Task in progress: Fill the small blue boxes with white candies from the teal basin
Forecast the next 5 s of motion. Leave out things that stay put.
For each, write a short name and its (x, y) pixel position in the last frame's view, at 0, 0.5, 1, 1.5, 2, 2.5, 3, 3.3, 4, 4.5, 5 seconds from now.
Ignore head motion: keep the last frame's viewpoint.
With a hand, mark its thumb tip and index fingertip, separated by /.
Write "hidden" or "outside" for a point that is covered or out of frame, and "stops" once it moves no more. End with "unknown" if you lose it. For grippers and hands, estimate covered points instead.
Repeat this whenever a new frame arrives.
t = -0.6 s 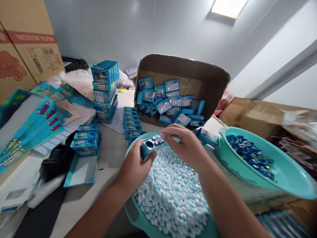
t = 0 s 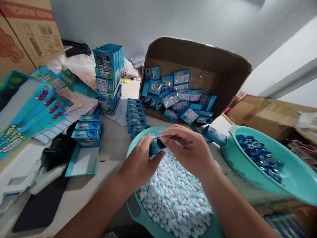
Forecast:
small blue candy box: (157, 145) (156, 147) (160, 144) (154, 140) (153, 137) (156, 142) (162, 150) (160, 151) (159, 149) (162, 149) (158, 149)
handful of white candies: hidden hidden hidden hidden hidden (178, 136) (176, 133) (168, 142) (166, 148) hidden hidden
left hand: (162, 149)/(160, 142) (163, 149)/(160, 142) (163, 150)/(160, 141) (156, 145)/(153, 139) (155, 143)/(150, 140) (159, 147)/(156, 144) (163, 155)/(166, 147) (163, 155)/(166, 146) (164, 154)/(167, 146) (166, 153)/(165, 146) (165, 152)/(164, 145)
right hand: (162, 136)/(158, 137) (163, 138)/(162, 130) (170, 135)/(165, 138) (166, 151)/(159, 140) unknown

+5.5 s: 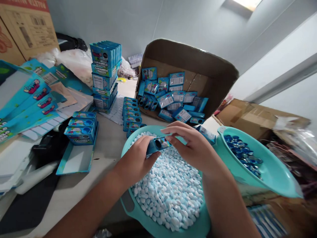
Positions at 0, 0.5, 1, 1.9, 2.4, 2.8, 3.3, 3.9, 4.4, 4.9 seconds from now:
small blue candy box: (157, 145) (158, 146) (153, 144) (115, 114) (111, 121) (113, 114) (113, 108) (111, 108) stops
small blue candy box: (182, 116) (182, 116) (182, 116) (182, 116) (182, 116) (182, 116) (182, 116) (171, 134) (152, 137) (155, 139)
left hand: (160, 149)/(159, 142) (160, 150)/(159, 141) (158, 148)/(157, 136) (116, 114)/(113, 96) (110, 129)/(114, 109) (115, 117)/(107, 108) (111, 107)/(113, 97) (181, 158)/(173, 118) (159, 143)/(157, 132) (158, 143)/(157, 131)
right hand: (167, 135)/(161, 134) (170, 137)/(164, 141) (158, 137)/(158, 138) (150, 151)/(146, 146) (152, 159)/(147, 148) (152, 160)/(145, 147) (167, 120)/(163, 115) (198, 123)/(169, 122) (151, 148)/(147, 145) unknown

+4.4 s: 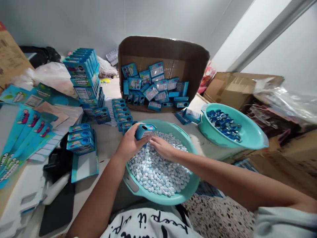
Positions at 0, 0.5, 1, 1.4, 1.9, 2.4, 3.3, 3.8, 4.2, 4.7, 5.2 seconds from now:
small blue candy box: (145, 131) (148, 132) (149, 134) (151, 141) (151, 143) (151, 145) (152, 143) (152, 141) (148, 138) (148, 141) (145, 146)
handful of white candies: hidden hidden (164, 142) (169, 128) (167, 129) (164, 129) (158, 131) hidden hidden hidden hidden
left hand: (150, 136)/(147, 126) (150, 135)/(147, 126) (148, 139)/(146, 127) (150, 144)/(155, 134) (148, 145)/(154, 132) (147, 146)/(154, 134) (150, 145)/(154, 131) (153, 144)/(154, 133) (153, 143)/(148, 130) (152, 144)/(148, 131) (151, 145)/(150, 133)

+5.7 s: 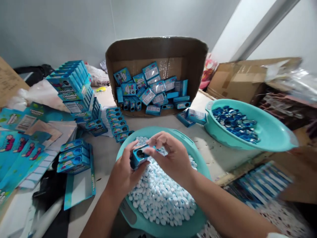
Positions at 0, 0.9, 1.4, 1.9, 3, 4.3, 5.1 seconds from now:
small blue candy box: (140, 156) (137, 145) (145, 151) (147, 150) (148, 157) (149, 158) (143, 156)
handful of white candies: hidden hidden hidden hidden (162, 137) (141, 147) (144, 150)
left hand: (144, 159)/(136, 141) (144, 154)/(127, 136) (148, 157)/(142, 143) (142, 157)/(141, 146) (145, 163)/(148, 146) (147, 164)/(147, 147) (146, 159)/(143, 145)
right hand: (145, 144)/(159, 149) (147, 160)/(146, 143) (148, 151)/(146, 150) (148, 144)/(141, 147) (161, 118)/(162, 127) (147, 131)/(143, 140) (146, 146)/(144, 152)

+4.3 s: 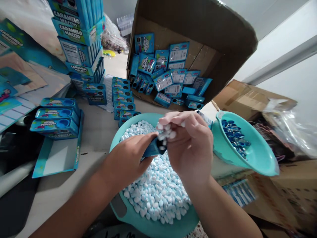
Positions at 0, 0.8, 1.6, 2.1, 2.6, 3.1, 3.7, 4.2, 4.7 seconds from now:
small blue candy box: (155, 147) (150, 143) (147, 143) (152, 135) (149, 130) (148, 131) (148, 134) (152, 143) (151, 144)
handful of white candies: (167, 132) (158, 136) hidden hidden hidden hidden hidden hidden hidden
handful of white candies: hidden hidden hidden hidden hidden (151, 156) (193, 129) (178, 123) (173, 125)
left hand: (149, 152)/(157, 135) (153, 147)/(153, 131) (149, 146)/(152, 131) (150, 142)/(148, 127) (146, 138)/(145, 123) (145, 139)/(145, 124) (146, 141)/(147, 126) (142, 148)/(155, 132) (141, 149)/(153, 134)
right hand: (185, 113)/(175, 124) (162, 133)/(158, 139) (156, 134)/(152, 132) (178, 125)/(166, 120) (141, 175)/(145, 142) (140, 168)/(143, 148) (177, 120)/(186, 120) (174, 107)/(184, 111) (172, 114)/(182, 117)

